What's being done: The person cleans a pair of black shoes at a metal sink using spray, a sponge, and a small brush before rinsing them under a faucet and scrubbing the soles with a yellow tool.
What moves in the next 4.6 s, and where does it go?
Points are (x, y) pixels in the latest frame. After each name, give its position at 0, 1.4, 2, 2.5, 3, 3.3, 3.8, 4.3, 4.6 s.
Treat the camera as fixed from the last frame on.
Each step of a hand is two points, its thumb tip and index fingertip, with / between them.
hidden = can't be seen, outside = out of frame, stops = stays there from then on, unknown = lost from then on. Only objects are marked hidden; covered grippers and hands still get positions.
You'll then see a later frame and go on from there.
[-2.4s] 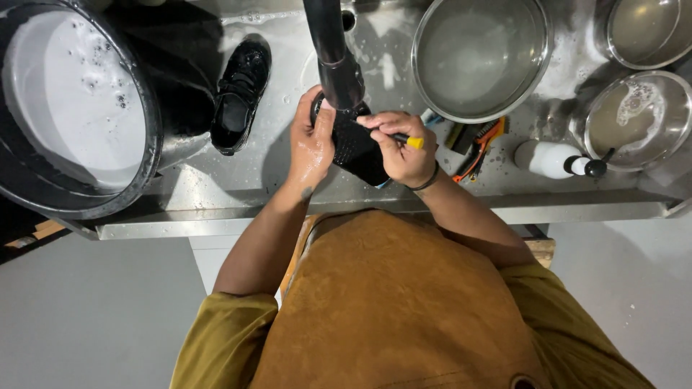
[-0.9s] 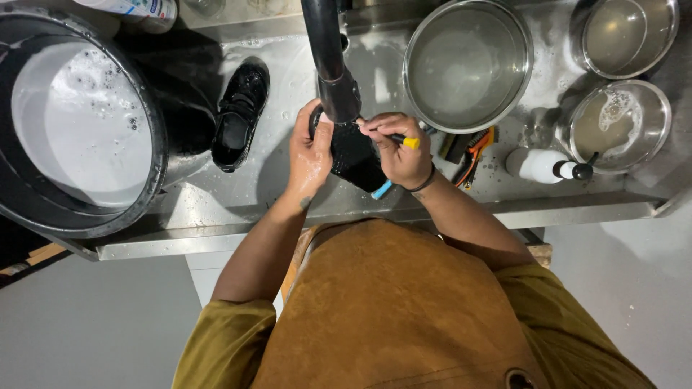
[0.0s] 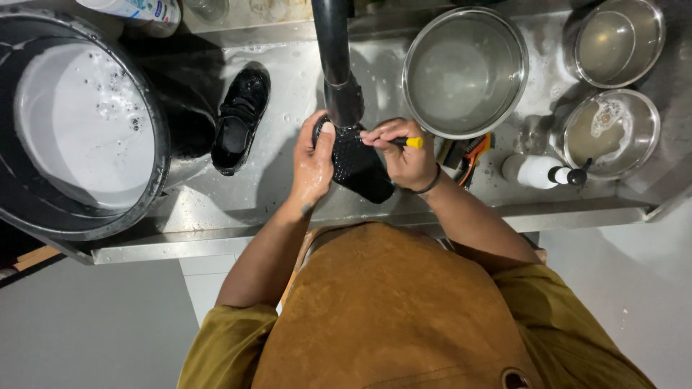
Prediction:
black shoe: (355, 162) (341, 161) (343, 161) (340, 158) stops
small black tool with yellow cap: (397, 140) (379, 141) (384, 137) (379, 138) (383, 137) (378, 139) (377, 139) (382, 136) (380, 143)
left hand: (323, 123)/(324, 110) (313, 130)/(316, 115) (314, 131)/(311, 114) (313, 139)/(305, 122) (316, 140)/(308, 125) (319, 138)/(308, 124) (317, 135)/(308, 121) stops
right hand: (371, 138)/(381, 140) (354, 136)/(366, 139) (360, 132)/(371, 134) (359, 131)/(366, 135) (357, 132)/(367, 138) (356, 133)/(367, 139) (354, 130)/(366, 134) (363, 128)/(372, 131) (357, 131)/(369, 136)

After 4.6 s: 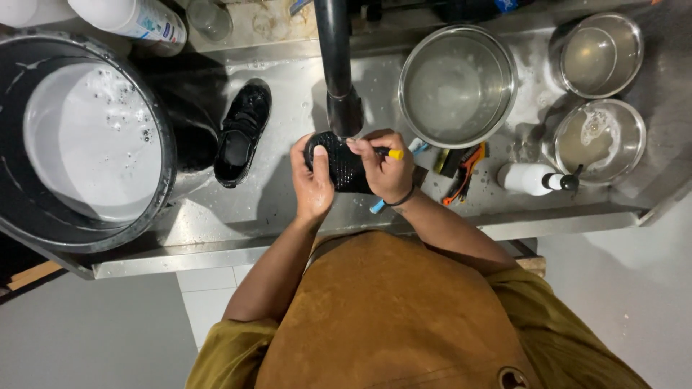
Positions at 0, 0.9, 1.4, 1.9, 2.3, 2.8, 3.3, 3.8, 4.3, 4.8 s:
small black tool with yellow cap: (381, 150) (378, 149) (375, 153) (383, 144) (396, 136) (383, 137) (380, 143) (382, 141) (379, 142) (384, 138)
left hand: (315, 146)/(311, 133) (313, 147)/(310, 136) (312, 146)/(309, 135) (315, 144)/(311, 134) (319, 145)/(310, 131) (316, 140)/(306, 126) (323, 137)/(317, 119) (334, 143)/(329, 126) (332, 141)/(326, 125) (323, 142)/(317, 126)
right hand: (359, 139)/(370, 144) (357, 142)/(369, 147) (352, 145)/(364, 147) (365, 135)/(372, 137) (379, 128)/(384, 133) (366, 130)/(373, 135) (361, 135)/(366, 138) (369, 133)/(374, 138) (364, 135)/(373, 138) (369, 131)/(375, 135)

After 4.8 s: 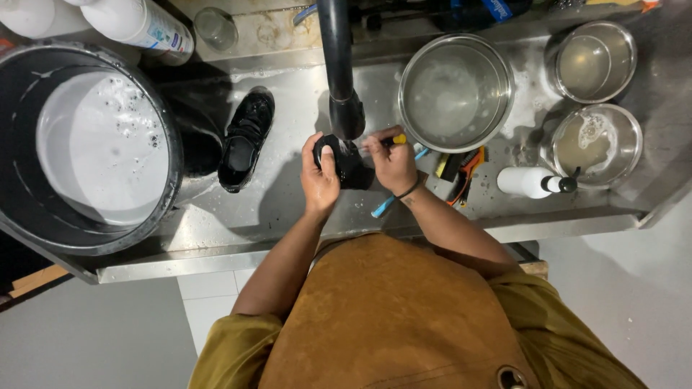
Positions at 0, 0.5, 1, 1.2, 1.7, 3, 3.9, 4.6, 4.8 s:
left hand: (325, 147)/(319, 132) (316, 147)/(313, 135) (313, 148)/(310, 136) (313, 148)/(310, 137) (309, 141)/(306, 132) (320, 145)/(320, 130) (319, 138)/(322, 125) stops

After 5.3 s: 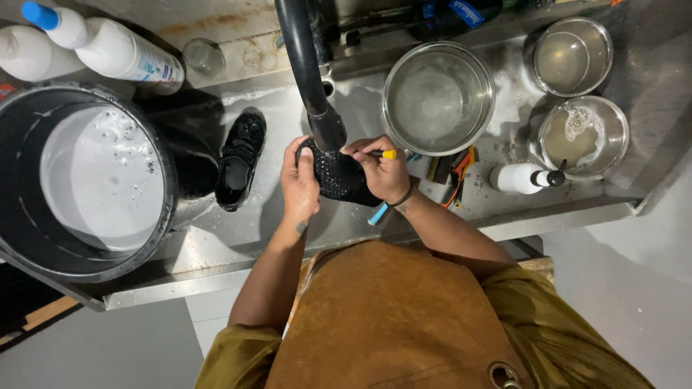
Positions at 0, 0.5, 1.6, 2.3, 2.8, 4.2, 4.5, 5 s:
black shoe: (341, 175) (342, 181) (359, 173) (355, 157) (359, 147) (355, 135) stops
small black tool with yellow cap: (374, 153) (377, 149) (438, 136) (413, 146) (370, 177) (384, 145) (381, 146) (379, 149)
left hand: (306, 158)/(309, 144) (311, 160)/(313, 145) (316, 144)/(324, 136) (311, 131)/(323, 126) (303, 134)/(312, 126) (301, 132)/(310, 122) (297, 130)/(307, 120) (293, 133)/(304, 122)
right hand: (351, 150)/(361, 152) (356, 147)/(363, 151) (431, 134)/(425, 144) (394, 144)/(394, 144) (353, 173)/(353, 170) (368, 146)/(362, 150) (365, 145)/(360, 150) (357, 155)/(357, 161)

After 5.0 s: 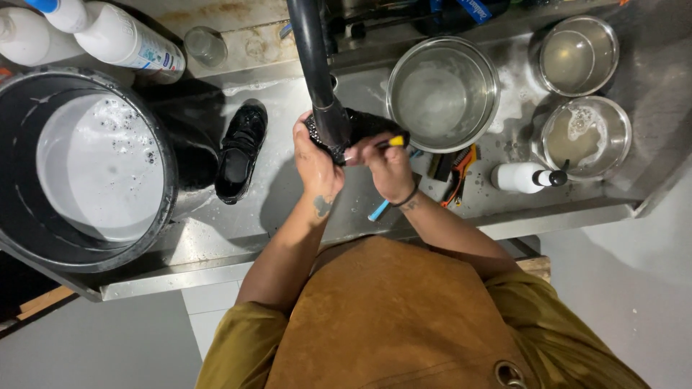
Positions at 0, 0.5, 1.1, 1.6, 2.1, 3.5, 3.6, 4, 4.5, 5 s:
black shoe: (356, 131) (326, 157) (322, 160) (328, 168) (315, 200) (266, 166) (276, 163) (278, 189) (311, 186) (320, 169)
small black tool with yellow cap: (382, 145) (394, 134) (394, 141) (440, 165) (465, 194) (405, 247) (405, 247) (405, 247) hidden hidden
left hand: (295, 127)/(307, 116) (258, 145)/(276, 135) (267, 151)/(277, 142) (299, 157)/(292, 148) (307, 205)/(295, 184) (218, 213)/(240, 222) (221, 201)/(242, 209) (161, 113)/(243, 93) (166, 104)/(245, 71) (211, 141)/(219, 73)
right hand: (361, 150)/(360, 156) (382, 130)/(380, 136) (374, 132)/(371, 141) (428, 168)/(434, 173) (453, 191)/(470, 185) (327, 141)/(311, 78) (323, 168)/(319, 87) (318, 269)/(320, 240) (364, 261)/(429, 249) (389, 241)/(466, 216)

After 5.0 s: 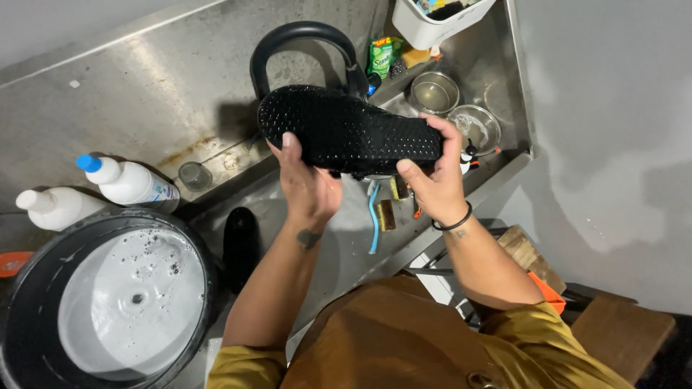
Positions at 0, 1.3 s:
black shoe: (348, 132) (349, 170)
left hand: (289, 134)/(277, 107) (320, 161)/(325, 153)
right hand: (403, 163)/(432, 121) (400, 144)/(398, 147)

